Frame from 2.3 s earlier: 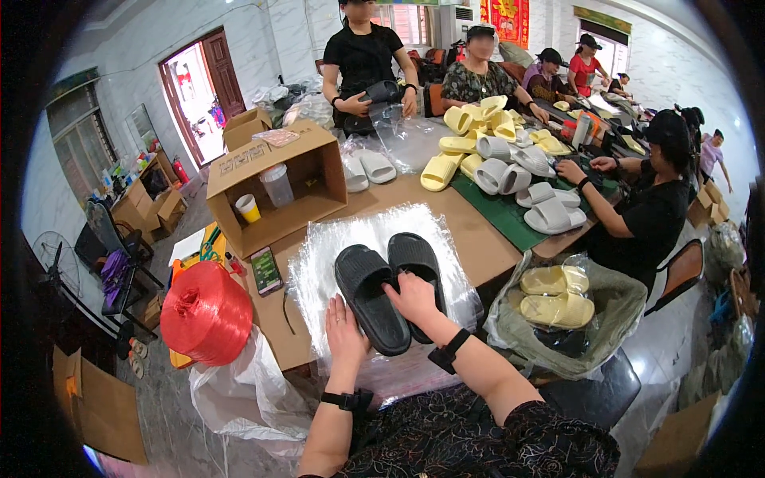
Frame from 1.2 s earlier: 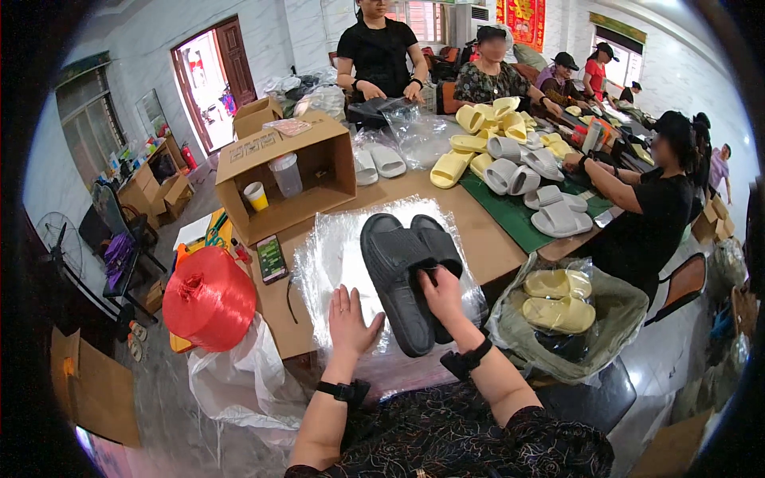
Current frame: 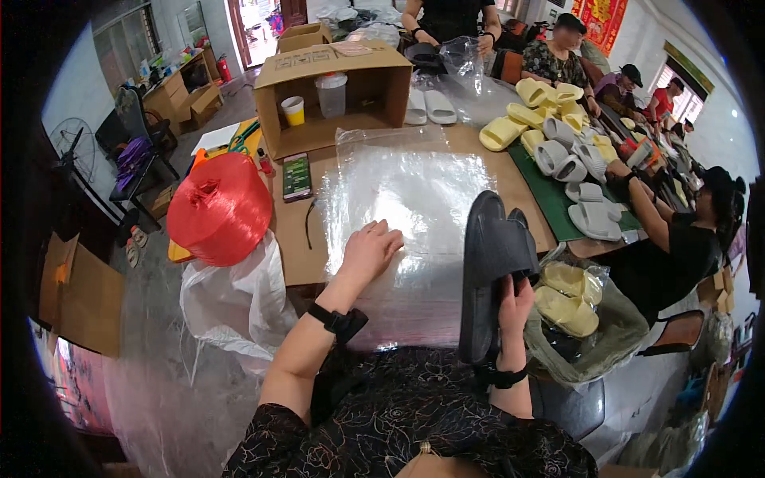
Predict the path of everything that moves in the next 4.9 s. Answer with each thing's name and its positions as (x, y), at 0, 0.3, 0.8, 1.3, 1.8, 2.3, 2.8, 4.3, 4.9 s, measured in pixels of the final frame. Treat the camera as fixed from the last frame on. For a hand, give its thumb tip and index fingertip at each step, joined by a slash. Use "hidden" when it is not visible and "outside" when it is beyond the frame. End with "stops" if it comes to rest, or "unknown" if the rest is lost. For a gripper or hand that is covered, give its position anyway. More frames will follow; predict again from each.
pair of black slippers: (496, 269) (495, 270) (487, 272) (439, 287) (441, 288) (423, 201) (425, 205) (422, 216) (428, 202)
clear plastic bag: (398, 197) (391, 196) (396, 192) (398, 190) (418, 214) (421, 204) (423, 211) stops
left hand: (401, 253)/(397, 238) (413, 278)/(410, 238) (405, 253)/(406, 238) (402, 225)/(406, 217) (427, 252)/(437, 237) (423, 266)/(439, 248) (382, 271)/(386, 227) (353, 272)/(359, 270) (367, 245)/(360, 242)
right hand: (507, 273)/(506, 274) (504, 277)/(505, 283) (496, 277)/(501, 291) (452, 297)/(468, 296) (443, 289)/(457, 291) (419, 203)/(430, 206) (422, 245)/(435, 221) (486, 275)/(479, 273) (479, 242)/(481, 249)

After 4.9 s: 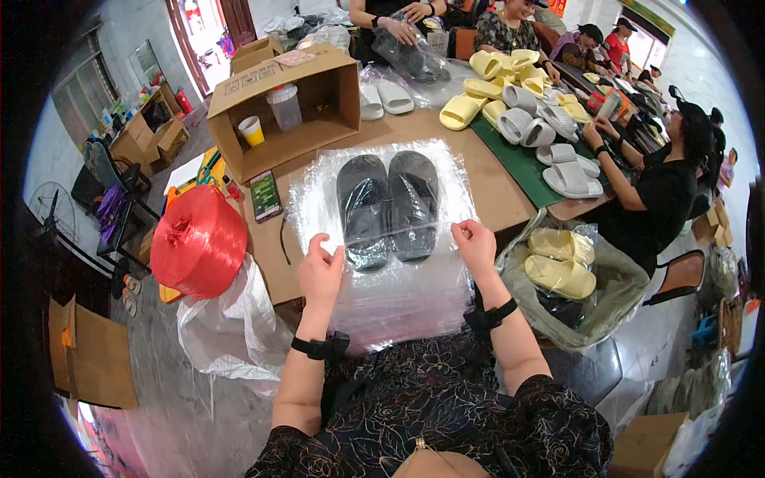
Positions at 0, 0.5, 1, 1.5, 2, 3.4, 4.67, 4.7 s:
clear plastic bag: (387, 210) (388, 199) stops
left hand: (342, 251)/(335, 250) (376, 258)/(369, 232) stops
right hand: (454, 226)/(458, 232) (455, 231)/(464, 216) (385, 264)/(388, 233) (433, 238)/(453, 207) (400, 254)/(407, 225) unknown

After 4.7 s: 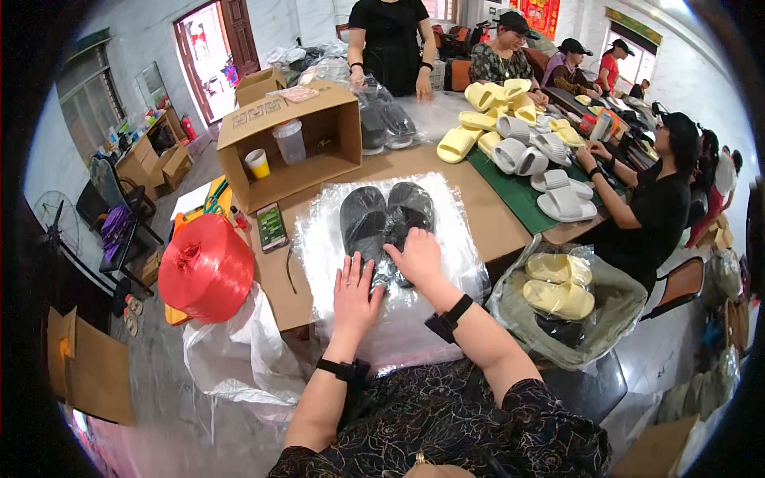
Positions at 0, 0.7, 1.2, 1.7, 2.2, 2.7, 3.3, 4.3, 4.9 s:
pair of black slippers: (386, 227) (384, 224) (444, 237) (569, 301) (552, 311) (545, 316) stops
clear plastic bag: (386, 227) (384, 224) (444, 237) (570, 299) (552, 311) (545, 316) stops
light gray slipper: (567, 206) (567, 206) (567, 206) (567, 206) (567, 206) (567, 206) (541, 213) (441, 233) (430, 209)
light gray slipper: (561, 183) (561, 183) (561, 183) (561, 183) (561, 183) (561, 183) (561, 183) (378, 245) (387, 249)
left hand: (381, 287)/(370, 263) (378, 288)/(369, 262) (374, 285)/(348, 258) (380, 284)/(355, 258) (373, 289)/(349, 263) (378, 289)/(354, 262) (380, 291)/(351, 266) (386, 287)/(357, 262) (386, 286)/(358, 261)
right hand: (387, 248)/(412, 240) (372, 225)/(386, 228) (440, 228)/(442, 236) (562, 314)/(566, 318) (533, 294)/(561, 280) (568, 259)/(569, 261) (534, 208)/(544, 219) (367, 247)/(376, 252) (419, 217)/(426, 215)

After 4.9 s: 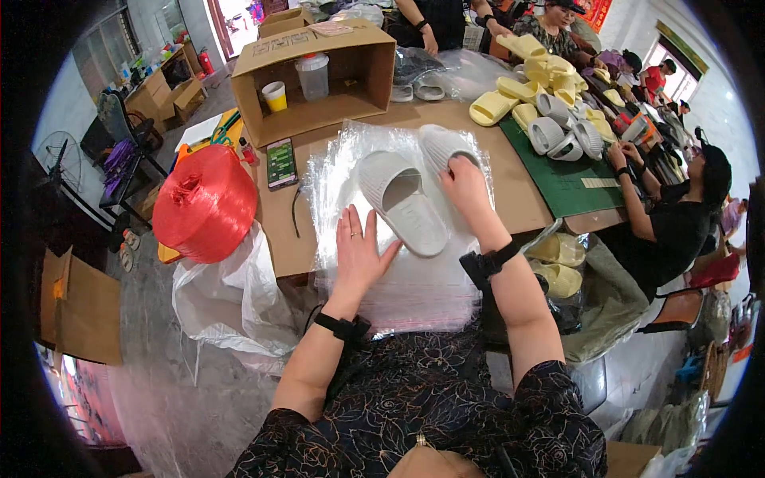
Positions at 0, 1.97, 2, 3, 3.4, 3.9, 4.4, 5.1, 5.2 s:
light gray slipper: (455, 167) (484, 249) (475, 249) (453, 240) (447, 209) (438, 193) (438, 193) (428, 179) (431, 187)
light gray slipper: (403, 202) (461, 282) (444, 293) (412, 271) (396, 215) (390, 194) (390, 194) (377, 179) (380, 186)
clear plastic bag: (400, 209) (399, 187) (400, 187) (403, 195) (406, 207) (411, 203) (411, 203) (406, 191) (407, 200)
left hand: (395, 241)/(369, 210) (393, 227)/(394, 214) (394, 224)/(395, 212) (399, 232)/(411, 209) (419, 262)/(439, 241) (354, 246)/(346, 211) (350, 252)/(347, 221) (333, 231)/(341, 222) (337, 260)/(346, 247)
right hand: (442, 174)/(449, 172) (490, 276)/(488, 258) (476, 287)/(472, 266) (430, 248)/(438, 246) (418, 220)/(423, 212) (405, 213)/(419, 187) (484, 256)/(473, 229) (482, 233)/(477, 225) (480, 253)/(475, 243)

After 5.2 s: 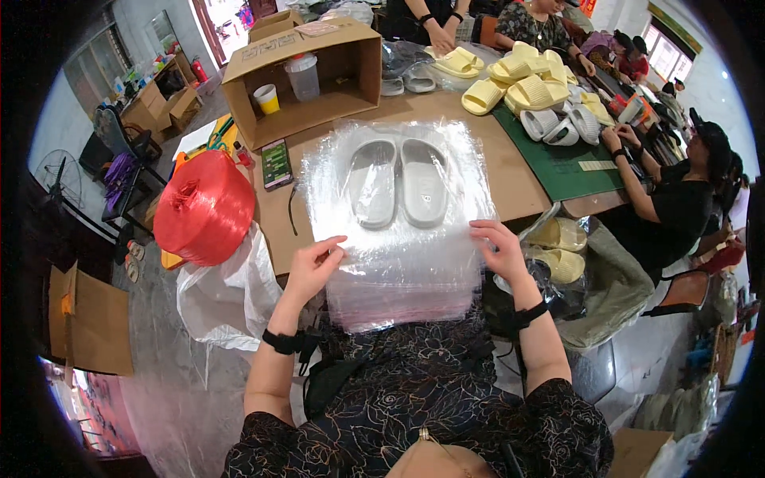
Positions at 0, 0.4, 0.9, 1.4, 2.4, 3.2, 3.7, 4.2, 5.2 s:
clear plastic bag: (402, 191) (402, 192) (403, 193) (400, 185) (399, 175) stops
left hand: (336, 255)/(344, 241) (347, 286)/(363, 250) (342, 253)/(344, 251) (339, 217)/(328, 204) (374, 238)/(365, 209) stops
right hand: (478, 241)/(473, 231) (471, 248)/(469, 241) (478, 227)/(477, 230) (468, 199)/(470, 213) (400, 233)/(406, 204) (376, 235)/(380, 209) stops

